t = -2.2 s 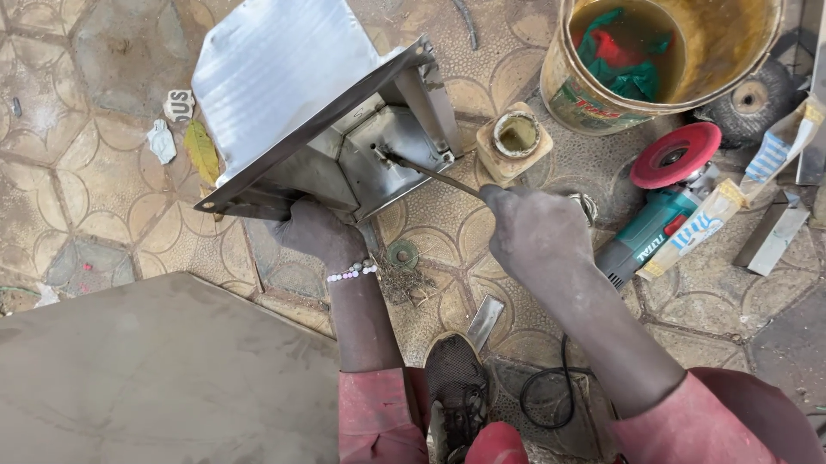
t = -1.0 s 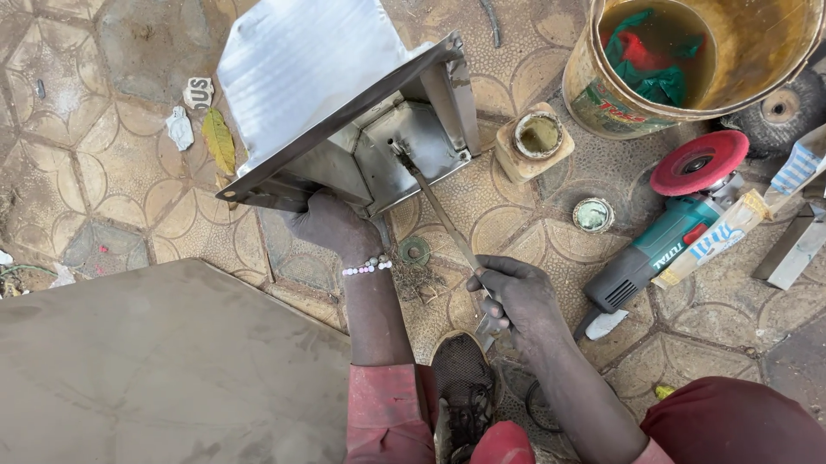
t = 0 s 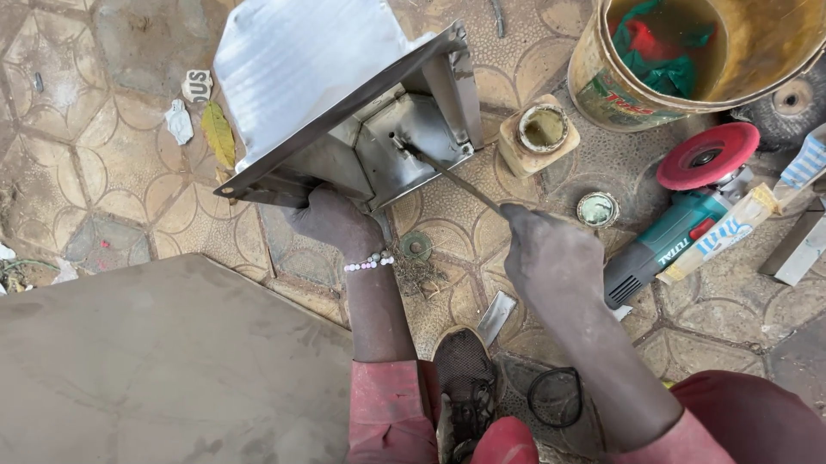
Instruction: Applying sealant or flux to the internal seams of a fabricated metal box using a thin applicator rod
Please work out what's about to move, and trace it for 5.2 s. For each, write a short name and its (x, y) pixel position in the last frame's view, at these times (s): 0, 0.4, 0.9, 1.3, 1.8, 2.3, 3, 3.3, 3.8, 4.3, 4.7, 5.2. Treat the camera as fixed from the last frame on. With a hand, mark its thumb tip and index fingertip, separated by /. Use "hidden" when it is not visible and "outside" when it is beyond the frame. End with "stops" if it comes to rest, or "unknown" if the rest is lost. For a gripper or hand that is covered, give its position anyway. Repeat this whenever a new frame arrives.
thin applicator rod: (465, 186) (455, 198) (463, 193) (453, 201) (459, 230) (414, 196) (422, 244) (424, 253) (423, 201) (406, 185) (412, 192) (433, 233)
right hand: (527, 236)/(504, 224) (497, 251)/(488, 235) (506, 252)/(497, 230) (503, 266)/(497, 240) (504, 293)/(497, 269) (462, 239)/(445, 228) (467, 307)/(457, 280) (468, 309)/(458, 283) (464, 252)/(445, 238) (440, 232)/(432, 221) (451, 237)/(435, 230) (485, 267)/(474, 263)

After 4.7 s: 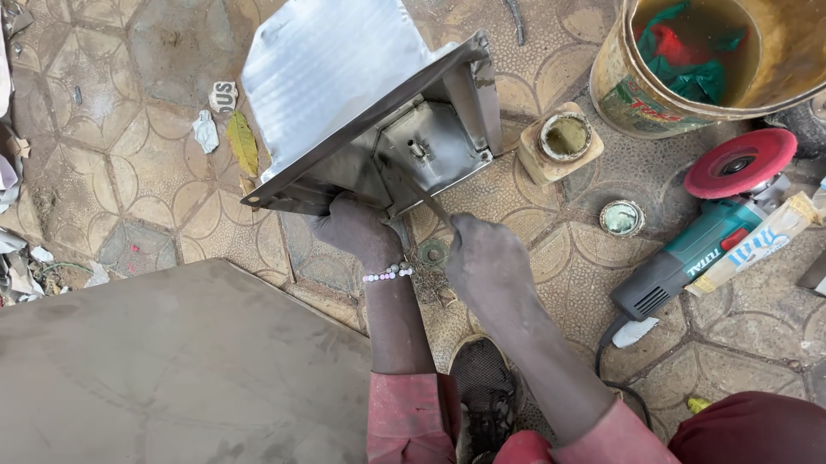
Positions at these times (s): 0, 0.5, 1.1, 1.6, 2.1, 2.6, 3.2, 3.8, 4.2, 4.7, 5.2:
thin applicator rod: (429, 200) (450, 241) (474, 155) (453, 158) (489, 223) (510, 236) (515, 244) (502, 258) (442, 276) (448, 270) (452, 267)
left hand: (356, 200)/(338, 174) (353, 201)/(333, 174) (354, 201)/(338, 174) (351, 201)/(338, 175) (351, 200)/(334, 172) (346, 206)/(330, 177) (345, 207)/(331, 177) (350, 212)/(334, 186) (355, 205)/(336, 187) stops
right hand: (468, 246)/(451, 238) (502, 276)/(491, 272) (531, 223)/(520, 206) (479, 203)/(471, 197) (506, 270)/(506, 255) (528, 309)/(521, 293) (533, 319)/(524, 301) (524, 340)/(520, 321) (487, 339)/(478, 321) (486, 334)/(482, 313) (492, 332)/(488, 312)

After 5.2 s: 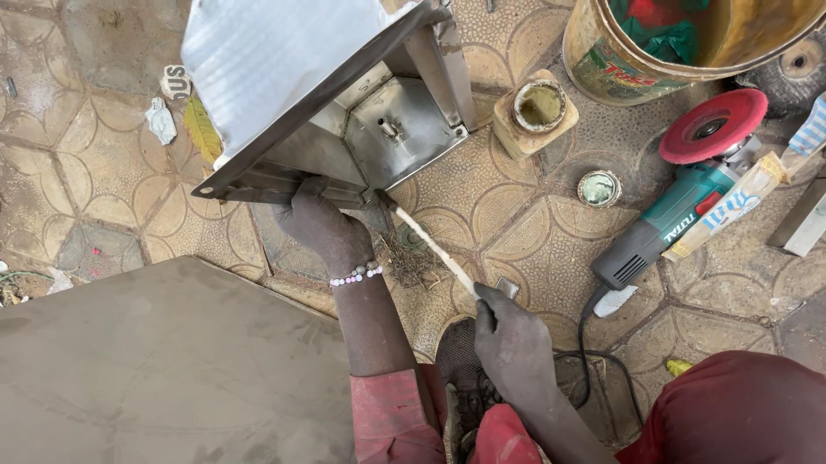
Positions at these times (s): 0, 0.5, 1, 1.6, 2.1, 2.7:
stainless steel box: (327, 89) (341, 16) outside outside stops
thin applicator rod: (432, 246) (468, 249) (516, 275) outside outside (570, 67)
open square plastic bottle: (534, 115) (534, 115) (534, 115) (533, 123) (577, 209) (631, 364)
left hand: (328, 186)/(307, 172) (320, 139)/(288, 116) outside (559, 158)/(478, 102) (581, 255)/(577, 186) (653, 442)/(634, 321)
right hand: (477, 309)/(472, 290) (522, 330)/(519, 301) (572, 368)/(568, 344) outside outside (607, 236)/(593, 212)

